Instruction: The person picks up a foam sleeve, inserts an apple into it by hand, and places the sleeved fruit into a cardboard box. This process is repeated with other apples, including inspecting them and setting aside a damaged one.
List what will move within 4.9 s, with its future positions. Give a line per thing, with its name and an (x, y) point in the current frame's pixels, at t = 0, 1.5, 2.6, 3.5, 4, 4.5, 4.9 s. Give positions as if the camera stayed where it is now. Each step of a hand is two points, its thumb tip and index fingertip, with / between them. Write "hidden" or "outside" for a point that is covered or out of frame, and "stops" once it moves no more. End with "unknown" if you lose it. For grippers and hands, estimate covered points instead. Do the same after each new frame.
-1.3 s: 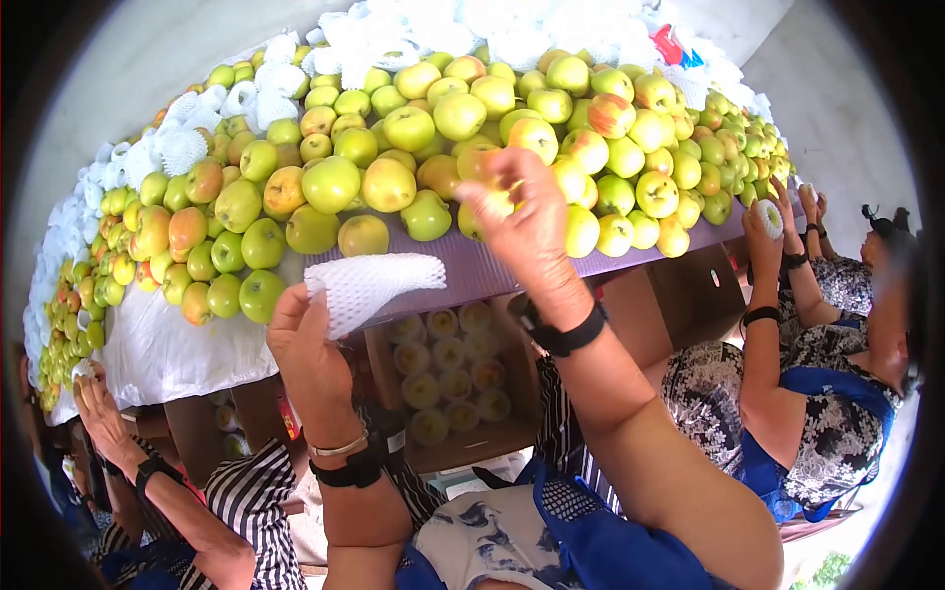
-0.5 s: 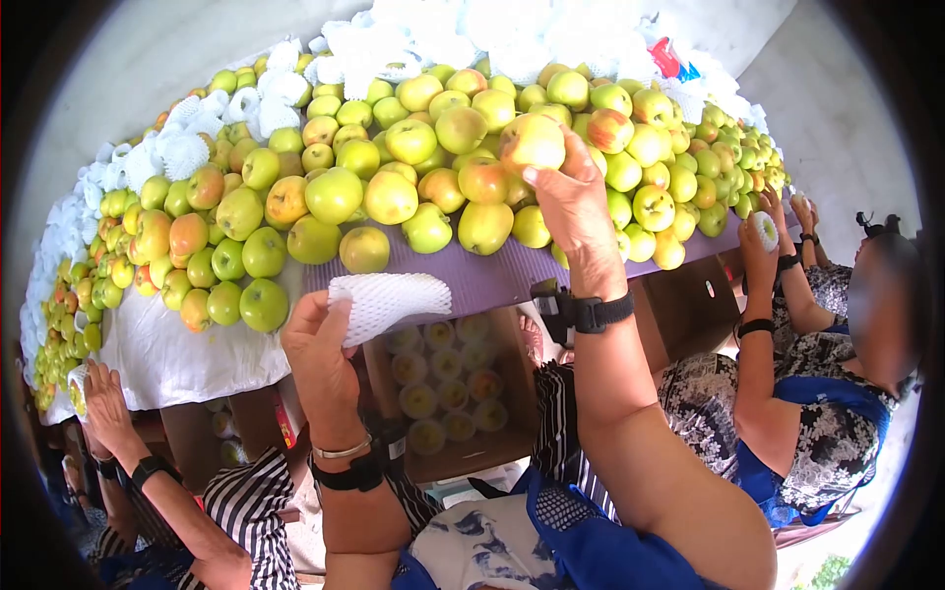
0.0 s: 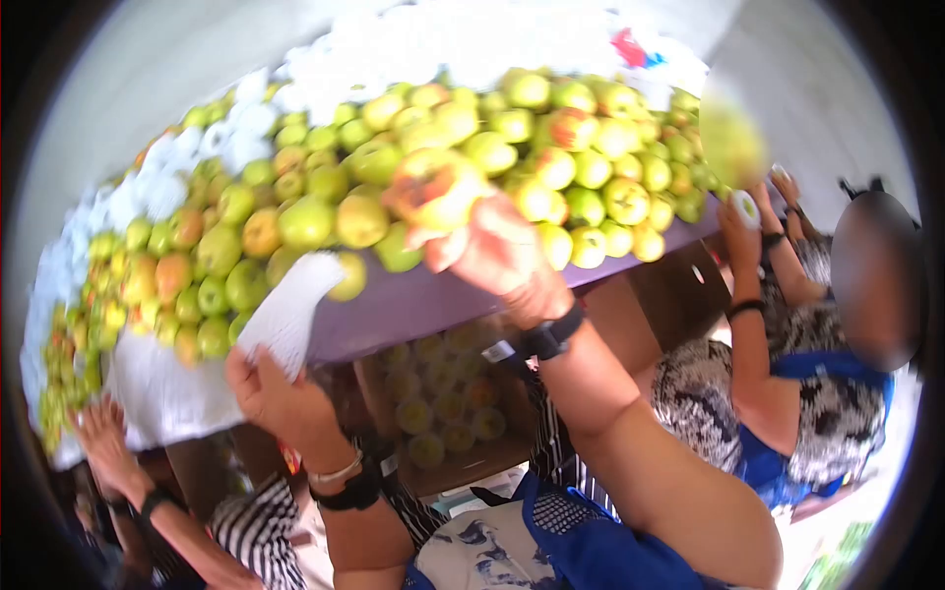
yellow-red blemished apple: (436, 192) (372, 351) (386, 268) (363, 288) (394, 271) (369, 288) (365, 284)
white foam net sleeve: (289, 313) (319, 288) (357, 271) (358, 268) (381, 266) (365, 273) (361, 268)
left hand: (260, 354)/(251, 340) (330, 312)/(315, 318) (372, 309)/(362, 303) (364, 304)/(336, 279) (377, 309)/(359, 301) (368, 301)/(346, 274) (355, 302)/(341, 266)
right hand: (489, 203)/(430, 180) (409, 382)/(345, 315) (382, 304)/(384, 238) (388, 312)/(379, 245) (394, 296)/(384, 235) (395, 310)/(371, 250) (402, 289)/(376, 241)

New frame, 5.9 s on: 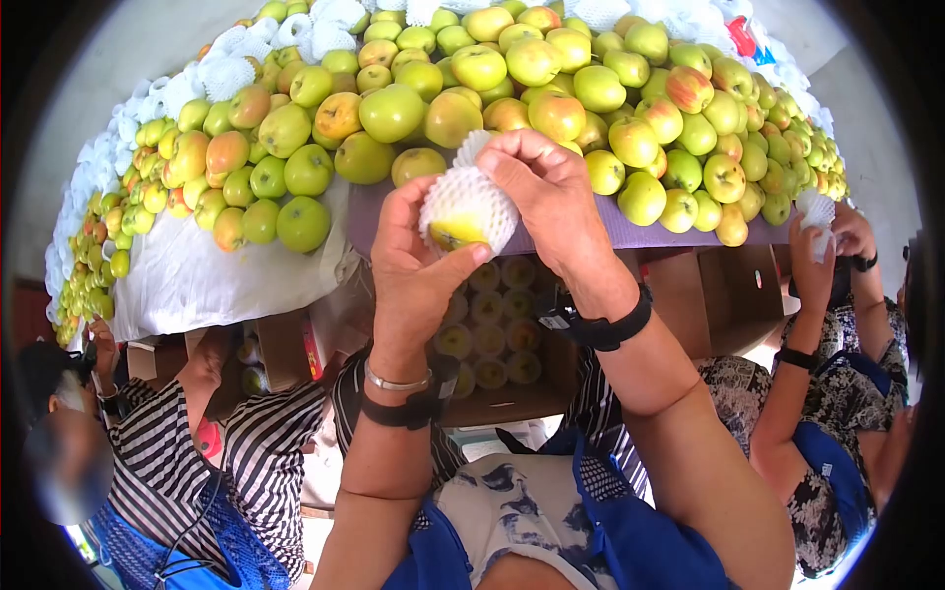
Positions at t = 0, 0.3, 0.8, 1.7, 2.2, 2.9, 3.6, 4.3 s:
yellow-red blemished apple: (467, 215) (425, 191) (440, 211) (451, 220) (425, 214) (399, 201) (414, 210) (468, 221)
white foam net sleeve: (468, 199) (432, 176) (457, 197) (469, 202) (420, 200) (395, 191) (414, 201) (465, 226)
left hand: (480, 243)/(435, 177) (401, 218)/(403, 164) (423, 223)/(420, 172) (444, 229)/(424, 178) (423, 222)/(400, 179) (355, 224)/(384, 174) (364, 230)/(377, 174) (411, 231)/(430, 182)
right hand: (479, 166)/(480, 158) (446, 227)/(441, 183) (499, 160)/(510, 145) (479, 184)/(482, 165) (450, 226)/(425, 203) (412, 264)/(402, 245) (463, 214)/(452, 167) (477, 176)/(481, 168)

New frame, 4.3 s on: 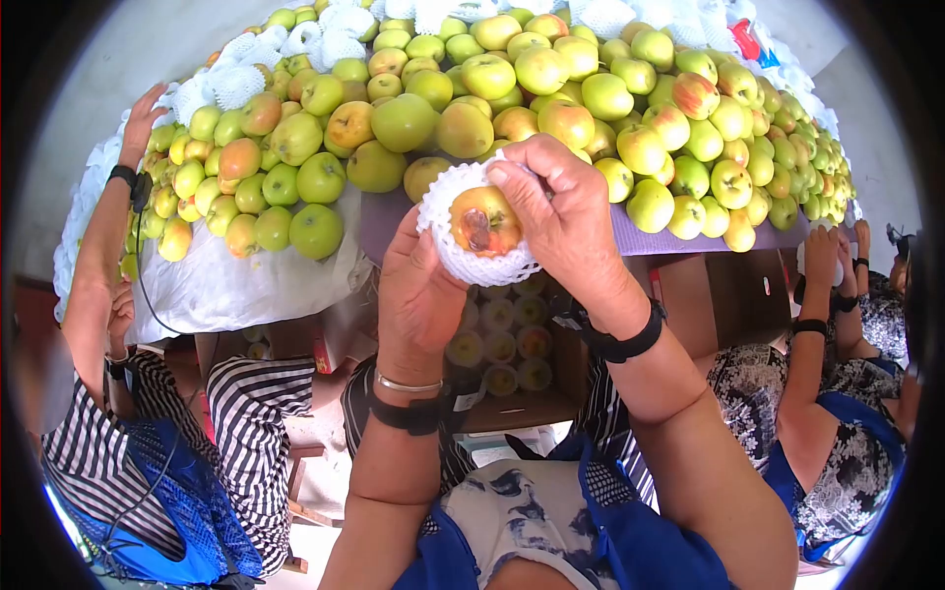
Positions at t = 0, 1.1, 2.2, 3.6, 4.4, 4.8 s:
yellow-red blemished apple: (484, 221) (483, 235) (403, 197) (543, 406) hidden hidden
white foam net sleeve: (481, 226) (481, 227) (408, 210) (537, 412) hidden hidden
left hand: (429, 230)/(445, 185) (429, 241)/(444, 198) (369, 222)/(386, 180) (313, 247)/(365, 244) (320, 236)/(352, 244) (333, 217)/(358, 230)
right hand: (493, 176)/(497, 169) (510, 154)/(498, 169) (466, 197)/(469, 200) (556, 431)/(516, 377) (451, 269)/(457, 258) (456, 275)/(461, 265)

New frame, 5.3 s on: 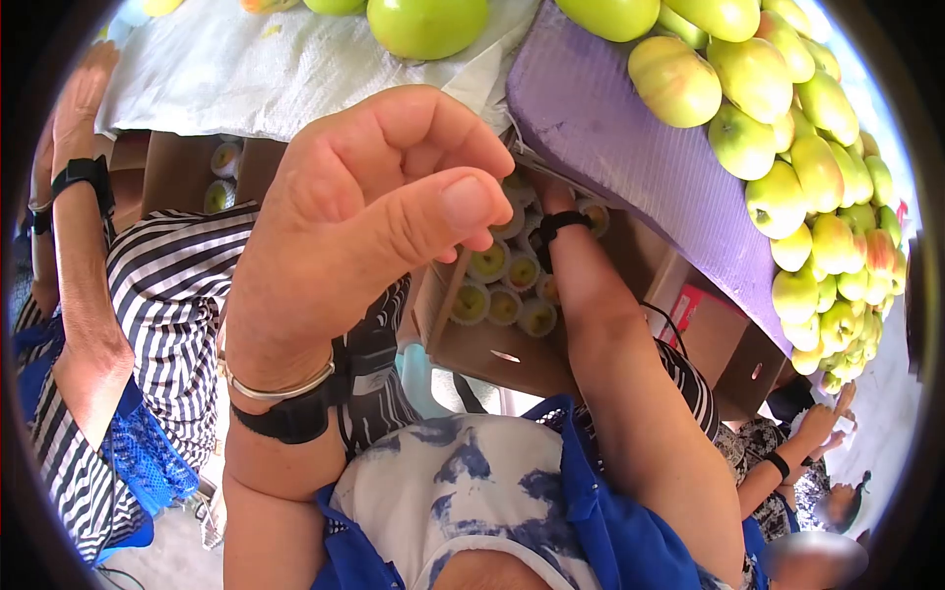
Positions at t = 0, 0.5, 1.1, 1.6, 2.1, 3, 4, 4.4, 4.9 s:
white foam net sleeve: hidden hidden hidden hidden hidden (868, 229) (846, 263) (809, 240) (805, 217)
left hand: (498, 168)/(495, 159) (512, 55)/(537, 111) (648, 172)/(689, 168) (704, 183)/(738, 182) (726, 157)/(752, 161) (844, 194)/(838, 154) (859, 206)/(839, 225) (849, 193)/(831, 136) (876, 248)/(849, 147)
right hand: (521, 174)/(529, 165) (536, 183)/(541, 176) (638, 361)/(645, 345) (873, 134)/(868, 130) (868, 126)/(864, 119) (891, 295)/(886, 246) (846, 273)/(874, 279) (847, 364)/(887, 274) (725, 301)/(692, 289)

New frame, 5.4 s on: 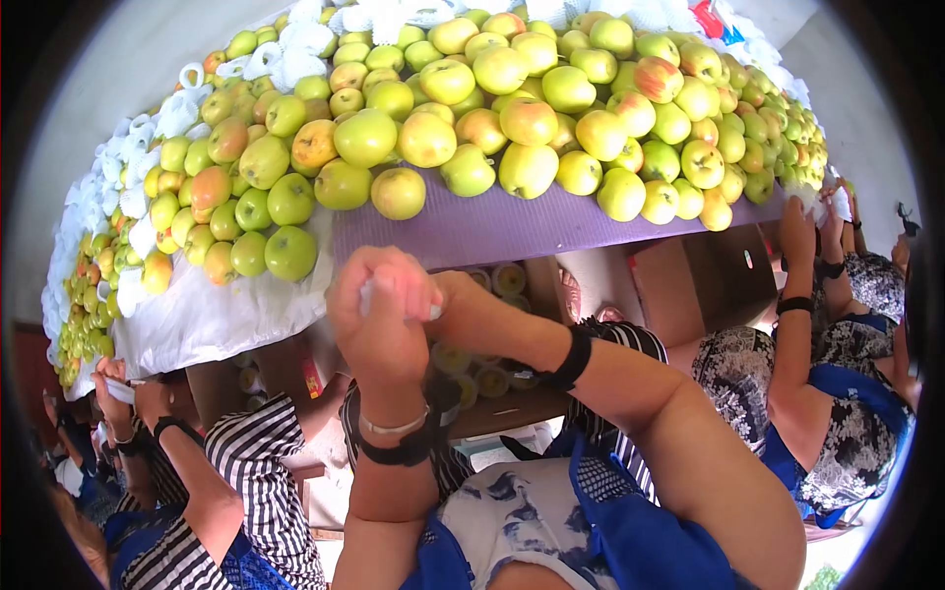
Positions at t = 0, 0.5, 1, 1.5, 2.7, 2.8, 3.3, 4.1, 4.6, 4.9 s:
yellow-green apple with orange blush: (527, 121) (527, 121) (527, 121) (527, 121) (532, 99) (529, 108) (459, 157) (415, 217) (427, 192) (419, 212)
white foam net sleeve: (399, 299) (412, 278) (420, 264) (430, 266) (420, 237) (376, 228) (343, 234) (366, 226) (379, 198) (383, 194)
left hand: (376, 265)/(409, 279) (398, 344)/(436, 364) (267, 310)/(348, 232) (385, 262)/(397, 233) (372, 243)/(375, 234) (343, 248)/(337, 239) (332, 235)/(327, 242) (364, 238)/(358, 230) (402, 249)/(394, 243) (417, 252)/(378, 215)
right hand: (402, 323)/(402, 315) (407, 302)/(436, 297) (414, 296)/(423, 288) (449, 320)/(447, 306) (532, 107)/(547, 77) (557, 113)/(533, 80) (508, 159)/(451, 132) (430, 232)/(396, 196) (414, 237)/(430, 166) (417, 248)/(427, 162)

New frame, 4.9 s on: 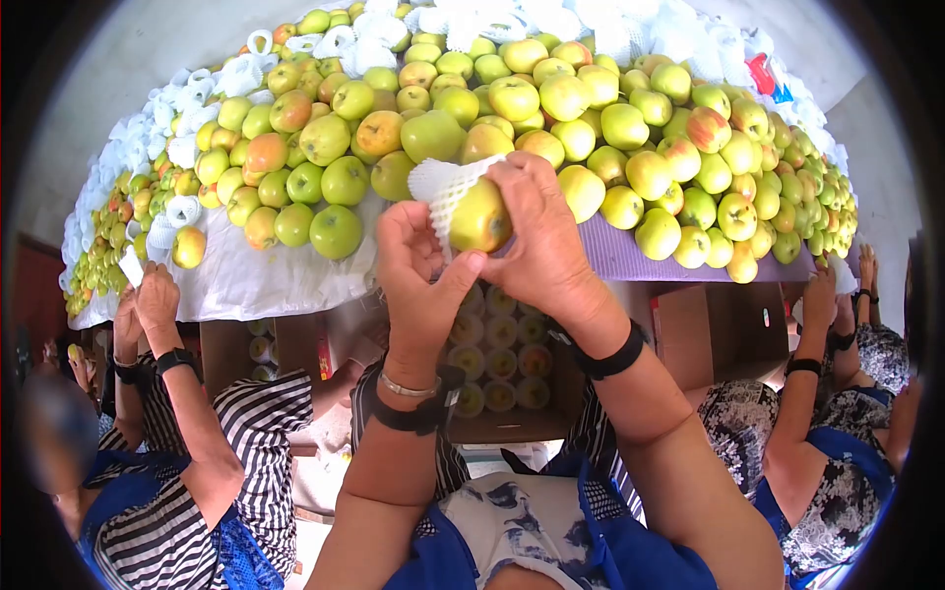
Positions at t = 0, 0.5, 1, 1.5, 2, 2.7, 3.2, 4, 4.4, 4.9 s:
yellow-green apple with orange blush: (475, 215) (446, 211) (439, 210) (483, 209) (464, 214) (439, 209) (468, 223) (488, 233) (500, 240) (475, 228)
white foam net sleeve: (447, 192) (445, 199) (439, 193) (462, 197) (454, 198) (442, 190) (470, 215) (488, 223) (501, 227) (466, 215)
left hand: (469, 250)/(439, 209) (434, 234)/(425, 199) (430, 227)/(417, 195) (446, 239)/(435, 220) (453, 238)/(422, 193) (433, 233)/(403, 195) (447, 238)/(443, 192) (459, 240)/(455, 201) (470, 239)/(466, 205) (469, 240)/(447, 199)
right hand: (467, 249)/(493, 170) (489, 207)/(496, 194) (481, 232)/(488, 200) (478, 247)/(477, 168) (466, 245)/(469, 177) (477, 236)/(480, 221) (522, 179)/(534, 163) (517, 197)/(522, 195) (510, 208)/(513, 197) (484, 241)/(475, 223)

